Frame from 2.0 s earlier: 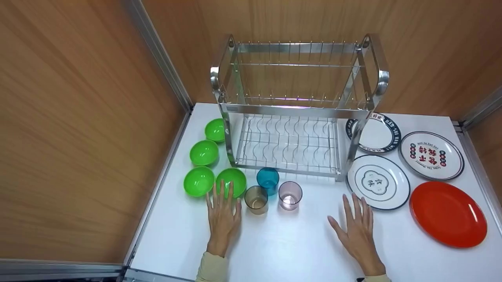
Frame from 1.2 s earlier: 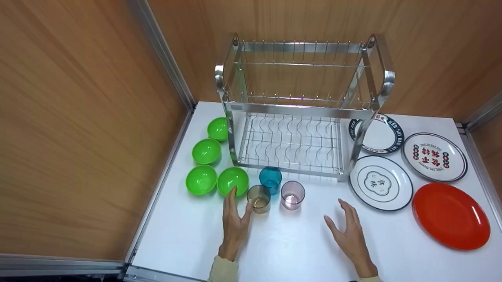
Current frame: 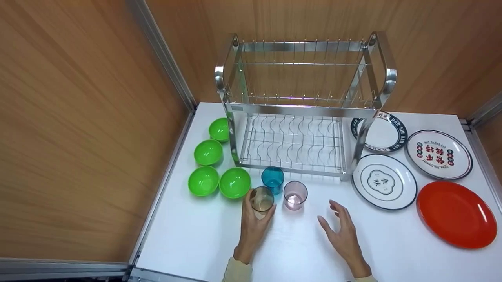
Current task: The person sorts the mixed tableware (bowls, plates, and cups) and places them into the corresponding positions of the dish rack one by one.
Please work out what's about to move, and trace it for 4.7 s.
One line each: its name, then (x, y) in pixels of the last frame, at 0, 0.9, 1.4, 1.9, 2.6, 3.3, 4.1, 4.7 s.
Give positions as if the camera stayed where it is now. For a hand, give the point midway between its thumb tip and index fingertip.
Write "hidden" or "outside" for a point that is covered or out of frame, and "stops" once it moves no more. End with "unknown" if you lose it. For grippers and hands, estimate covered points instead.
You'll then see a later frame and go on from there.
amber translucent cup: (262, 201) (300, 206) (313, 209) (318, 208) (319, 203) (315, 202) (316, 197) (325, 180)
left hand: (260, 197) (297, 204) (311, 209) (314, 210) (312, 205) (313, 204) (308, 202) (291, 196)
right hand: (321, 209) (319, 200) (328, 202) (330, 195) (326, 190) (311, 197) (313, 193) (324, 176)

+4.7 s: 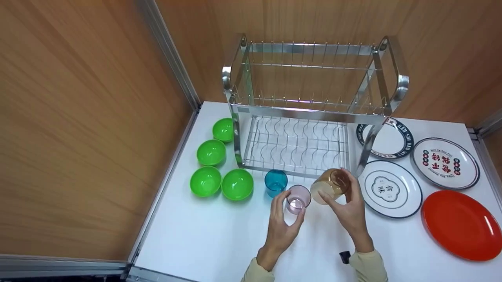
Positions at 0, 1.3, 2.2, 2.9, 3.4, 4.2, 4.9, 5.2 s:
amber translucent cup: (330, 186) (329, 158) (327, 144) (331, 133) (330, 125) (329, 121) stops
right hand: (329, 182) (329, 153) (324, 139) (328, 124) (328, 119) (325, 117) stops

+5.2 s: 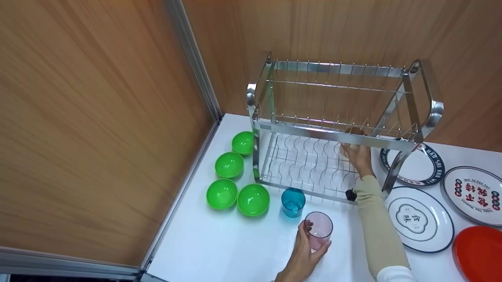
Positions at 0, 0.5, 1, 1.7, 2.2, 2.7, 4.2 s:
pink translucent cup: (318, 230) (319, 230) (317, 231) (320, 230) (322, 229) (323, 228) (331, 226)
left hand: (317, 230) (316, 231) (315, 231) (316, 230) (319, 229) (321, 230) (329, 223)
right hand: (348, 136) (349, 134) (352, 134) (356, 131) (350, 138) (345, 159) (321, 210)

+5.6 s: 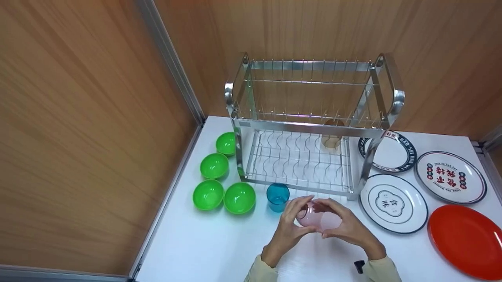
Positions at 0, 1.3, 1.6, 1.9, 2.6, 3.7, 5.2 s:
pink translucent cup: (317, 217) (317, 213) (317, 212) (319, 210) (323, 199) (315, 179) (308, 147)
left hand: (314, 212) (319, 208) (308, 202) (295, 196) (276, 190) (276, 193) (278, 194)
right hand: (313, 218) (309, 213) (308, 212) (310, 209) (314, 199) (307, 179) (301, 146)

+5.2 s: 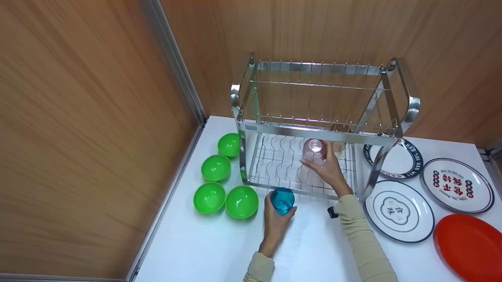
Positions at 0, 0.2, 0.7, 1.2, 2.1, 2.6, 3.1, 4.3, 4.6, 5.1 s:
pink translucent cup: (314, 152) (313, 149) (313, 143) (311, 141) stops
blue translucent cup: (282, 201) (282, 201) (282, 201) (282, 201) (283, 201) (284, 203) (291, 207) (294, 211) (295, 211) (300, 209)
right hand: (307, 150) (307, 145) (309, 138) (305, 138) (302, 139) (301, 135) (304, 131) (311, 123) (308, 127) (308, 142)

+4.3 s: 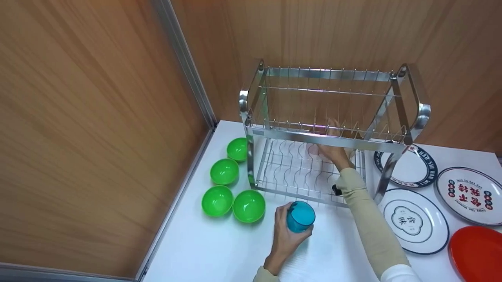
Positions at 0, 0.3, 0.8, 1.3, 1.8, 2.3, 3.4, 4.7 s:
blue translucent cup: (300, 217) (302, 216) (307, 214) (311, 210) (315, 209) (314, 209) (316, 212) (313, 204)
left hand: (301, 214) (302, 214) (306, 213) (312, 210) (315, 208) (312, 207) (323, 205) (322, 202)
right hand: (320, 128) (317, 133) (316, 148) (313, 175) (306, 197) (314, 199) (311, 211) (305, 202)

